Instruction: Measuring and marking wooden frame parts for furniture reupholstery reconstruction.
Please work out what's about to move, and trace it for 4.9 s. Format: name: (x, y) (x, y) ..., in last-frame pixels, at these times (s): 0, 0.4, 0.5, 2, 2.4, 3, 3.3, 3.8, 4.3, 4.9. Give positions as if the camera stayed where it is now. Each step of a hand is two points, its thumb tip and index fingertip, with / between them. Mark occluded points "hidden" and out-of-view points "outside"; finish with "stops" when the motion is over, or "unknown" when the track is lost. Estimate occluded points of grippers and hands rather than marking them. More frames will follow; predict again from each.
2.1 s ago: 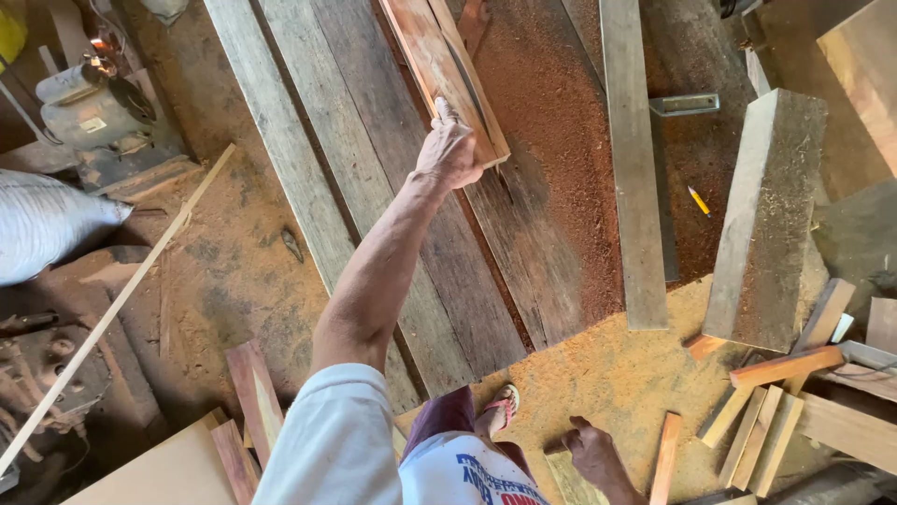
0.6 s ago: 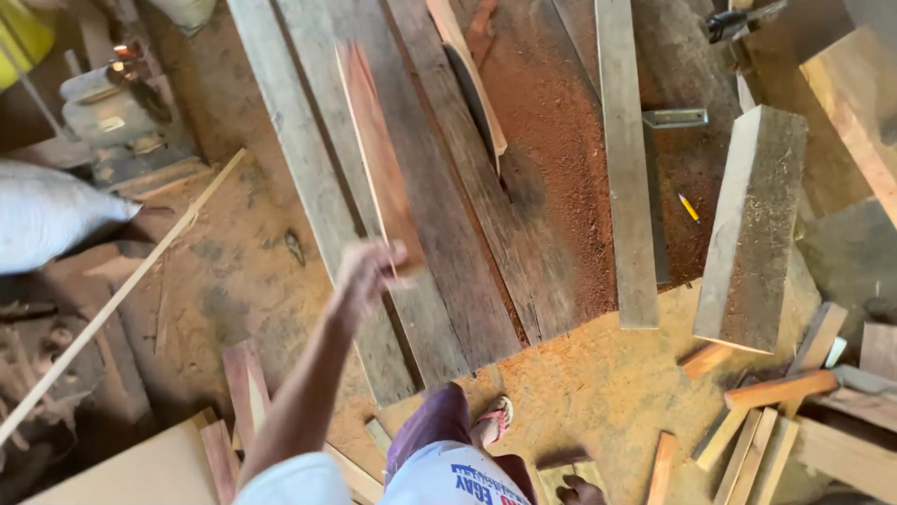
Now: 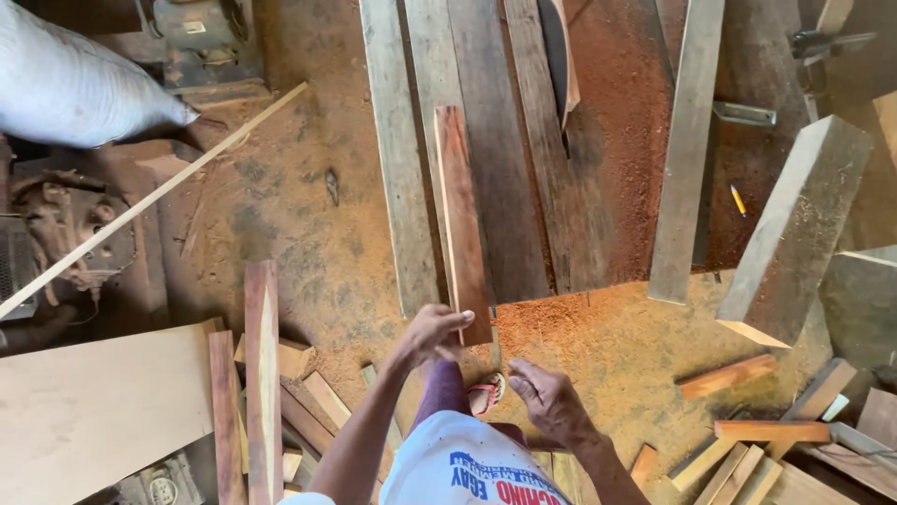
reddish wooden block: (461, 224) (475, 233) (463, 238) (463, 238) (463, 238) (560, 310) (585, 361) (576, 348) (445, 287) (457, 270)
thin orange wood offcut: (565, 42) (565, 42) (565, 42) hidden (759, 360) hidden hidden hidden hidden hidden
left hand: (466, 312)/(461, 320) (440, 224)/(437, 231) (429, 185)/(416, 170) (397, 175)/(394, 160) (436, 174)/(404, 162) (558, 356)/(550, 314) (563, 384)/(568, 334) (559, 420)/(579, 350) (485, 279)/(434, 271) (471, 290)/(424, 277)
right hand: (511, 378)/(512, 362) (494, 355)/(497, 345) (525, 317)/(530, 310) unknown

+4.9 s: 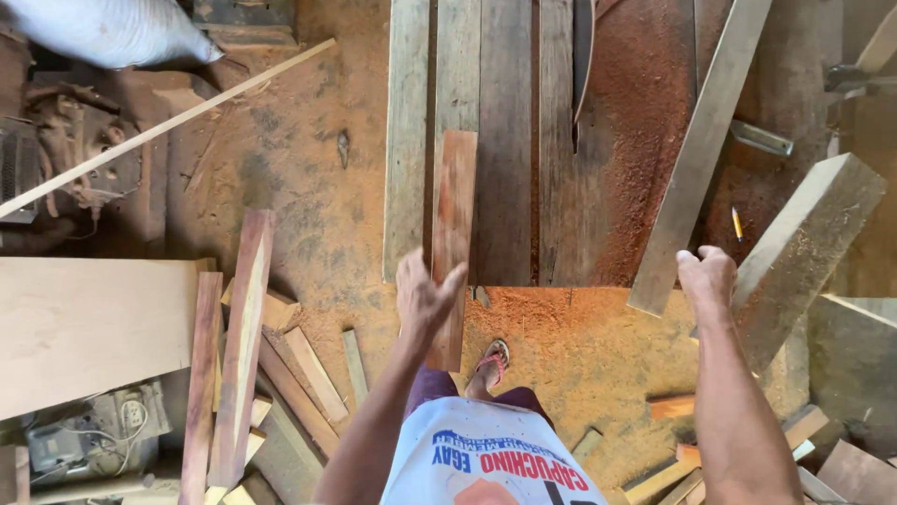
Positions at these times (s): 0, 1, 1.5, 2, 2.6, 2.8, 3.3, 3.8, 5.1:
reddish wooden block: (451, 250) (460, 251) (451, 245) (428, 252) (408, 253) (424, 249) (445, 252) (445, 252) (459, 208)
metal try square: (733, 147) (710, 173) (717, 162) (717, 175) (756, 186) (788, 168) (461, 226) (328, 305) (418, 235)
left hand: (462, 271)/(418, 251) (467, 351)/(434, 343) (447, 331)/(446, 322) (417, 308)/(460, 314) (386, 312)/(435, 330) (398, 313)/(453, 324) (424, 316)/(422, 338) (402, 294)/(386, 293) (402, 244)/(403, 282)
right hand: (675, 261)/(705, 248) (680, 283)/(683, 277) (696, 272)/(716, 252) (687, 266)/(692, 279) (764, 267)/(754, 269) (786, 289)/(770, 299) (578, 293)/(570, 307) (494, 325)/(479, 295) (466, 282)/(476, 263)

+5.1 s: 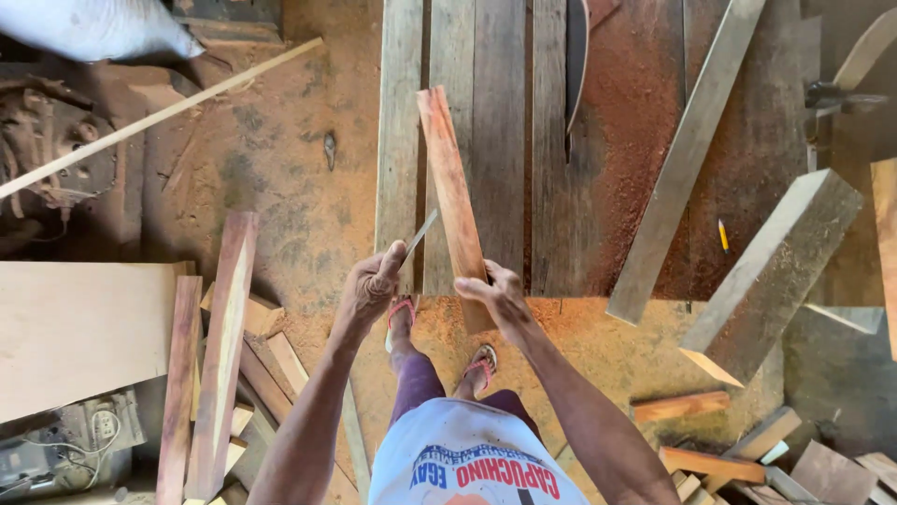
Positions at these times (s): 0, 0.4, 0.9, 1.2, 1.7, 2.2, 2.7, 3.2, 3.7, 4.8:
reddish wooden block: (455, 208) (452, 171) (455, 169) (459, 171) (462, 163) stops
metal try square: (415, 238) (331, 317) (341, 318) (348, 321) (351, 281) (384, 272) (357, 278) stops
yellow pencil: (723, 234) (723, 234) (723, 234) (723, 234) (723, 234) (724, 223) (706, 240) (584, 288) (513, 277) (484, 259)
left hand: (398, 247)/(398, 285) (403, 280)/(377, 298) (407, 280)/(402, 290) (411, 285)/(405, 295) (428, 263)/(427, 260) (445, 253)/(447, 245) stops
right hand: (463, 286)/(472, 263) (475, 251)/(497, 235) (452, 285)/(499, 232) (453, 278)/(499, 227) (480, 291)/(512, 250) (718, 244)/(728, 233) (701, 247)/(708, 238) (589, 293)/(582, 291) (515, 282)/(513, 275) (489, 264)/(488, 270)

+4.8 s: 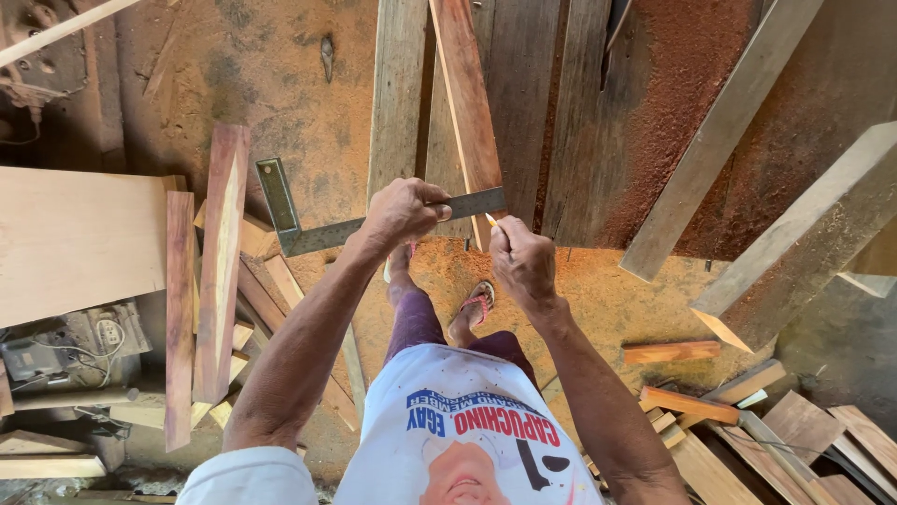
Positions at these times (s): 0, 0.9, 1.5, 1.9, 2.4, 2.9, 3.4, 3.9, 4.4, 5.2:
metal try square: (350, 231) (338, 248) (336, 214) (326, 76) (333, 78) (333, 71) (332, 66) (331, 72) (316, 79) (367, 204)
yellow pencil: (495, 223) (490, 213) (514, 200) (517, 135) (490, 34) outside outside outside outside (523, 117)
left hand: (447, 213)/(450, 201) (429, 225)/(429, 218) (418, 189)/(422, 183) (413, 28)/(417, 33) (423, 20)/(428, 23) (425, 19)/(423, 16) (425, 16)/(428, 19) (420, 18)/(422, 22) (405, 27)/(405, 29) (463, 227)/(460, 233)
right hand: (499, 226)/(498, 232) (499, 219)/(501, 229) (521, 227)/(517, 231) (526, 202)/(528, 196) (514, 151)/(513, 147) (508, 51)/(501, 66) (483, 24)/(485, 40) (480, 30)/(481, 33) (480, 31)/(486, 42) (526, 219)/(532, 216)

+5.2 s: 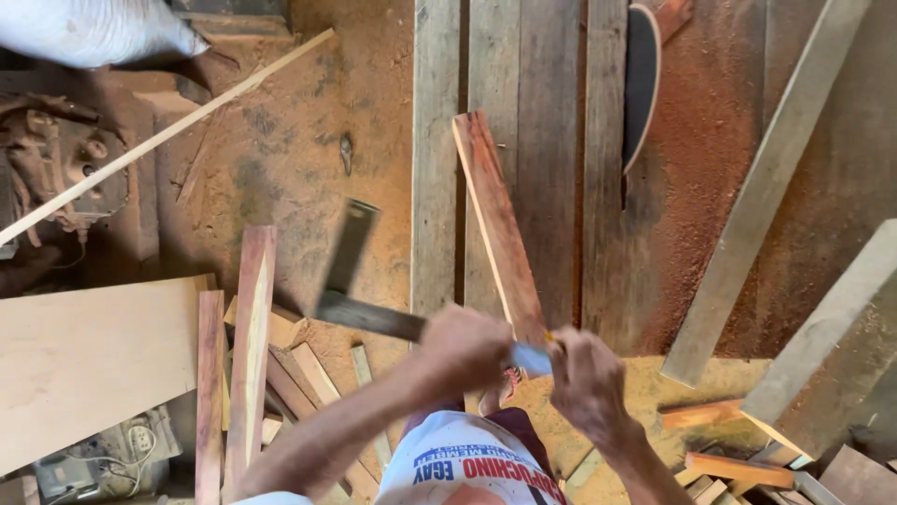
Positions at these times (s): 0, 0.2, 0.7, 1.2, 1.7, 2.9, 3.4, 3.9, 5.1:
reddish wooden block: (502, 236) (502, 236) (502, 236) (502, 236) (514, 275) (545, 322) stops
metal try square: (390, 323) (505, 321) (770, 241) stops
yellow pencil: (551, 338) (627, 331) (770, 318) (777, 384) (786, 469) (520, 412) (509, 443) (511, 442) (527, 452)
long gray straightedge board: (767, 185) (767, 185) (767, 185) (812, 225) (889, 361) (455, 259) (465, 255) (469, 259) (485, 295)
left hand: (487, 359)/(485, 364) (613, 437)/(608, 440) (679, 370)/(647, 365) (708, 436)/(683, 432) (512, 272)/(530, 254) (465, 215)/(444, 196) (476, 211)/(448, 193) (476, 206)/(426, 181) (470, 213)/(468, 191)
right hand: (549, 347)/(554, 341) (626, 427)/(639, 411) (758, 327)/(756, 329) (728, 371)/(708, 375) (765, 471)/(756, 472) (522, 424)/(517, 440) (503, 449)/(512, 450) (504, 447)/(513, 451) (518, 464)/(512, 471)

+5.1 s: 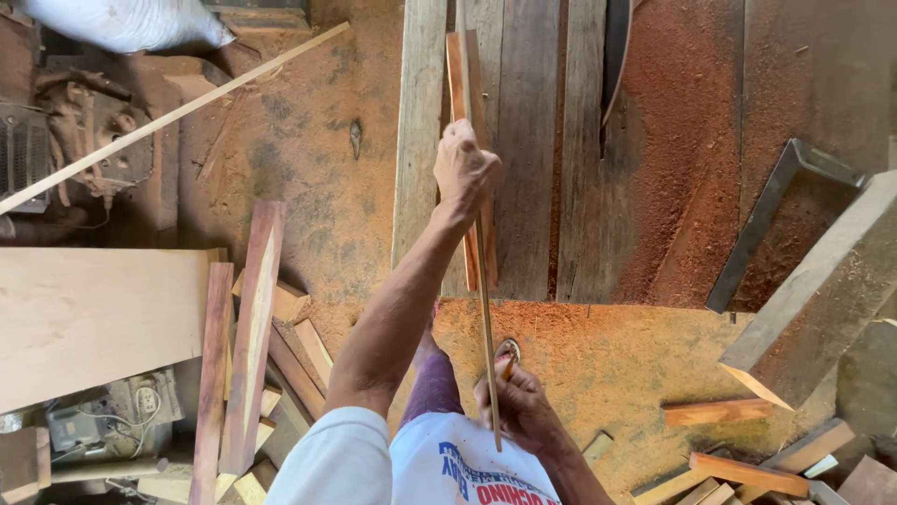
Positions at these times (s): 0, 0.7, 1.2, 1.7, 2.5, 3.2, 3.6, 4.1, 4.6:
long gray straightedge board: (476, 224) (469, 202) (462, 206) (465, 198) (462, 191) (465, 199) stops
left hand: (468, 154)/(467, 134) (494, 135)/(447, 95) (464, 146)/(435, 94) (477, 142)/(437, 93) (475, 144)/(438, 100) (481, 145)/(457, 108) stops

